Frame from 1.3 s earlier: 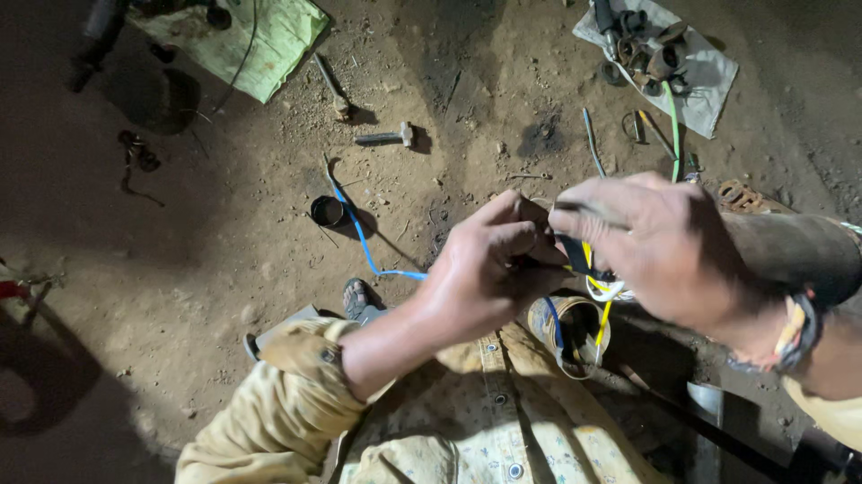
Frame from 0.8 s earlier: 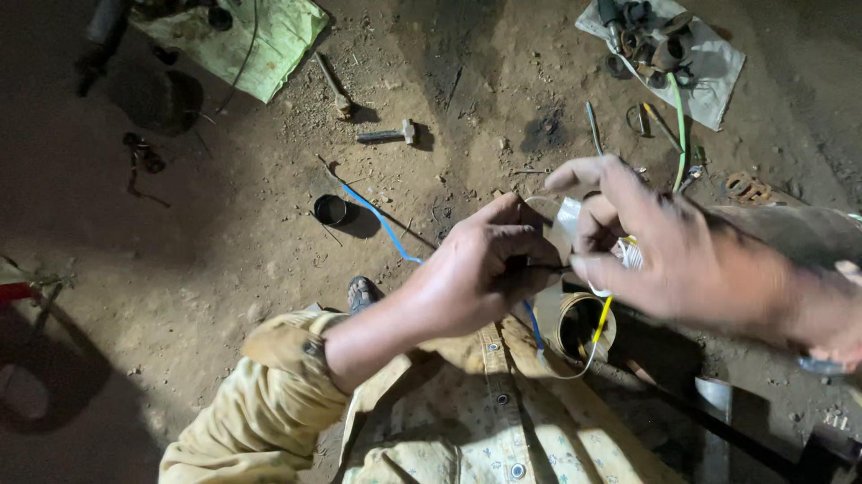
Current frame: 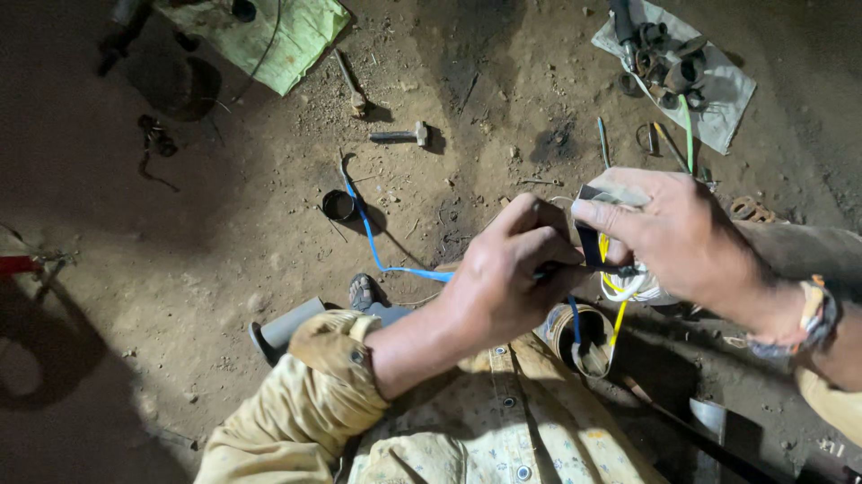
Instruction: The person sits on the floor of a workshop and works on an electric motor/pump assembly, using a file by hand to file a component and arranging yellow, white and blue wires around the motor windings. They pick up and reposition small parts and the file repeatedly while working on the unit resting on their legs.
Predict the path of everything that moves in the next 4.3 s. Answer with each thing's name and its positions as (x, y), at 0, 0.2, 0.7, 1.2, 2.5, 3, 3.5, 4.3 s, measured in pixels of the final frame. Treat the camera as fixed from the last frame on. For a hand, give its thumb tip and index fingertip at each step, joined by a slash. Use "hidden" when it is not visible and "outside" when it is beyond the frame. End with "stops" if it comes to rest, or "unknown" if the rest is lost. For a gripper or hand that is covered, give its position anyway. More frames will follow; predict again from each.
black insulating tape strip with clear backing: (589, 239) (599, 228) (601, 239) (603, 254) (585, 280) (574, 225) (578, 286) (580, 220)
blue wire: (385, 270) (395, 264) (413, 257) (389, 272) (389, 273) (399, 264) (415, 252) (404, 259)
left hand: (577, 279)/(577, 254) (567, 291)/(596, 258) (551, 286)/(569, 266) (555, 279)/(581, 260) (551, 284)/(577, 270) (553, 291)/(579, 257) (551, 288)/(565, 275) (560, 285)/(584, 251)
right hand: (587, 218)/(590, 229) (571, 228)/(569, 244) (594, 283)/(561, 266) (625, 238)/(635, 230) (620, 286)/(611, 269) (574, 240)/(590, 231) (594, 296)/(579, 284) (587, 239)/(573, 222)

